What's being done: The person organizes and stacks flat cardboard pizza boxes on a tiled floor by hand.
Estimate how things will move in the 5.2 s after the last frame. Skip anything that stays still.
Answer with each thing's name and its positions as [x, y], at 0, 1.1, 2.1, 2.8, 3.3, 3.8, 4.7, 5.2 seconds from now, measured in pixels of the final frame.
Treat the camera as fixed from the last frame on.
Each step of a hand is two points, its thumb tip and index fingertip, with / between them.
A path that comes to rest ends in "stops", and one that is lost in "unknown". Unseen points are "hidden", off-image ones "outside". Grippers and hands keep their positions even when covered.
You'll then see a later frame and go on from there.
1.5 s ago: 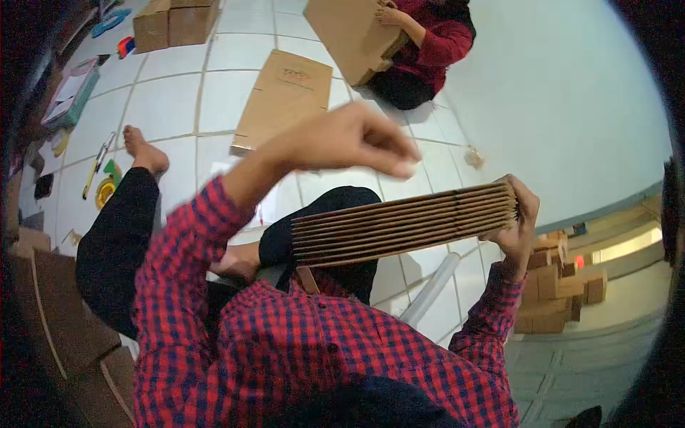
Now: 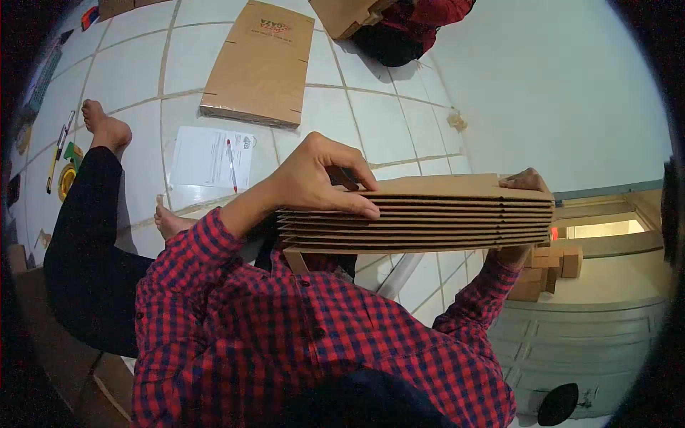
stack of flat cardboard pizza boxes: [417, 217] [421, 215] [419, 216] [419, 217] [420, 215] [423, 213] [391, 175] [349, 180]
left hand: [371, 209]/[371, 189] [378, 228]/[378, 190] [370, 205]/[378, 184] [371, 209]/[376, 187] [376, 218]/[381, 189] [380, 228]/[380, 185] [396, 147]/[392, 116] [283, 155]/[280, 163]
right hand: [522, 187]/[509, 187] [525, 185]/[509, 179] [518, 196]/[509, 182] [520, 202]/[509, 184] [518, 200]/[511, 184] [514, 201]/[512, 182] [475, 95]/[461, 93] [381, 116]/[370, 130]

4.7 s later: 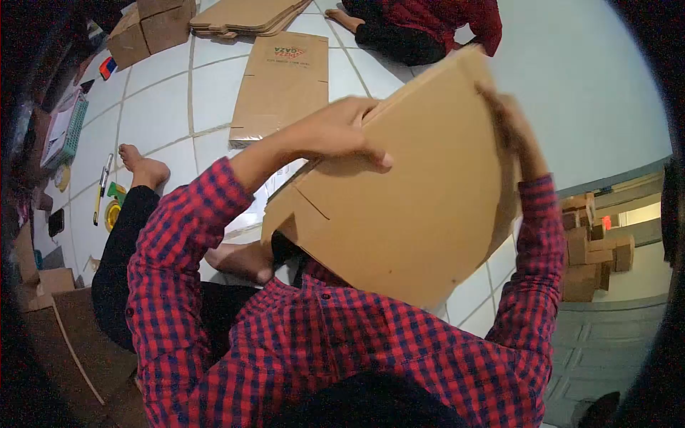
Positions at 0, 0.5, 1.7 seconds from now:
stack of flat cardboard pizza boxes: [405, 190] [375, 197] [406, 126]
left hand: [392, 165]/[390, 131] [303, 182]/[305, 188] [367, 151]/[351, 150]
right hand: [485, 88]/[473, 89] [402, 127]/[396, 142] [380, 100]/[391, 89]

